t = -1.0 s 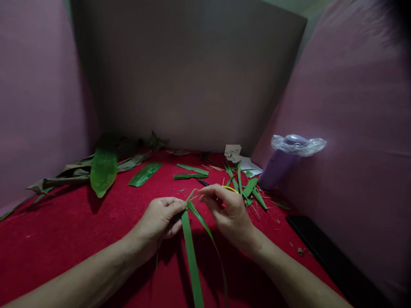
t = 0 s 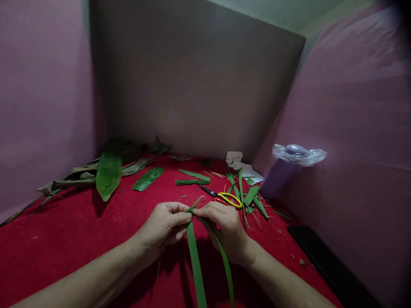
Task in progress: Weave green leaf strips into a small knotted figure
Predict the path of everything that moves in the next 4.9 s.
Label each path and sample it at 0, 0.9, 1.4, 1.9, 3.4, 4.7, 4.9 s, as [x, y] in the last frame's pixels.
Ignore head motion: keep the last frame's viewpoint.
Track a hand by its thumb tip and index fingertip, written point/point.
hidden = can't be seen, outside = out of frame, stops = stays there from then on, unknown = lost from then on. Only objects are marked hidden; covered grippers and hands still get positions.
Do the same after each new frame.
left hand: [195, 214]/[191, 217] [195, 214]/[187, 218] [196, 221]/[190, 224] [196, 217]/[189, 222] [195, 218]/[189, 222] stops
right hand: [202, 219]/[192, 215] [210, 208]/[199, 186] [217, 196]/[212, 199] [199, 209]/[204, 214] [202, 205]/[202, 211] [207, 206]/[204, 209] [208, 208]/[203, 205]

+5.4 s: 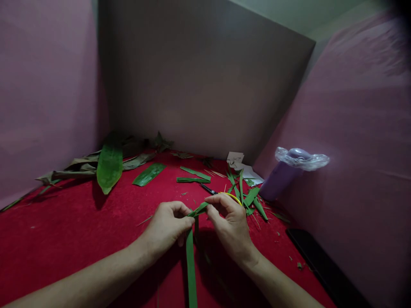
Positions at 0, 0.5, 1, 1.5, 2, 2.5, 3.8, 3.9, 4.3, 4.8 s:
right hand: [209, 206]/[205, 205] [209, 206]/[207, 203] [211, 209]/[207, 205] [209, 209]/[205, 204] [209, 205]/[203, 202] [209, 201]/[204, 197] [216, 209]/[211, 204] [216, 208]/[211, 204] [214, 212]/[212, 202] [212, 211]/[217, 203]

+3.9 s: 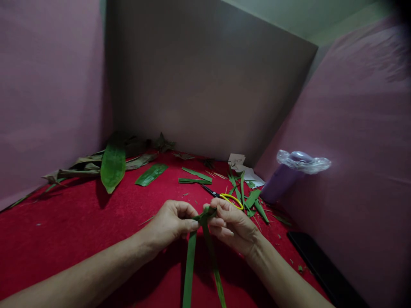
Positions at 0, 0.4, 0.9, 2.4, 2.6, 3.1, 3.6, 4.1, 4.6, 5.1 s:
left hand: [204, 223]/[199, 224] [203, 225]/[200, 226] [199, 221]/[197, 220] [200, 215]/[194, 217] [201, 217]/[194, 219] [201, 218]/[195, 219] [204, 219]/[201, 192] [200, 219]/[202, 196] [198, 220]/[202, 200] [200, 222]/[202, 214]
right hand: [218, 209]/[213, 205] [216, 212]/[214, 203] [214, 212]/[218, 204] [213, 200]/[212, 203] [212, 200]/[211, 204] [212, 200]/[208, 204] [211, 202]/[208, 202] [212, 203]/[216, 196] [211, 206]/[206, 203] [210, 201]/[208, 203]

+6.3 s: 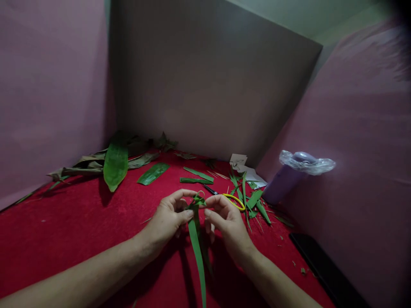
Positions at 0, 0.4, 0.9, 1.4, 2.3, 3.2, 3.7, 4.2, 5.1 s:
left hand: [199, 210]/[198, 196] [198, 208]/[197, 192] [197, 209]/[190, 205] [199, 209]/[193, 205] [203, 216]/[200, 215] [201, 212]/[198, 211] [201, 212]/[196, 209] [200, 214]/[197, 214] [204, 217]/[200, 218]
right hand: [204, 208]/[208, 205] [198, 217]/[203, 209] [202, 212]/[196, 213] [197, 212]/[200, 221] [211, 210]/[205, 213] [203, 210]/[206, 215] [201, 212]/[206, 219] [201, 211]/[203, 220] [209, 204]/[210, 205]

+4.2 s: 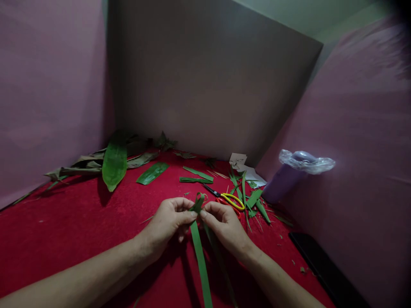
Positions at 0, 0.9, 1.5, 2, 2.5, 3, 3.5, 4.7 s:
left hand: [200, 214]/[197, 214] [203, 216]/[200, 217] [200, 209]/[194, 208] [201, 212]/[196, 214] [203, 213]/[200, 216] [205, 217]/[201, 219] [204, 216]/[202, 202] [199, 206]/[196, 200]
right hand: [200, 211]/[202, 220] [208, 204]/[209, 205] [199, 211]/[203, 217] [201, 211]/[205, 218] [201, 207]/[199, 212] [214, 200]/[211, 199] [211, 199]/[202, 202] [196, 229]/[205, 237]

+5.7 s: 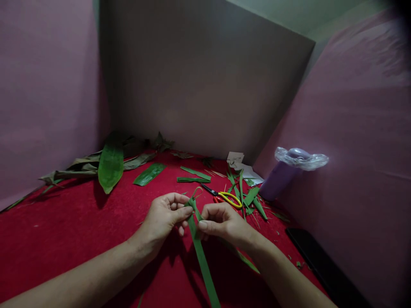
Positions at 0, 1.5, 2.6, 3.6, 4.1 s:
left hand: [197, 208]/[190, 204] [196, 210]/[191, 212] [198, 206]/[195, 219] [198, 214]/[206, 215] [198, 217]/[205, 219]
right hand: [196, 225]/[203, 231] [197, 210]/[202, 216] [199, 208]/[207, 215] [210, 204]/[208, 201] [210, 207]/[207, 199]

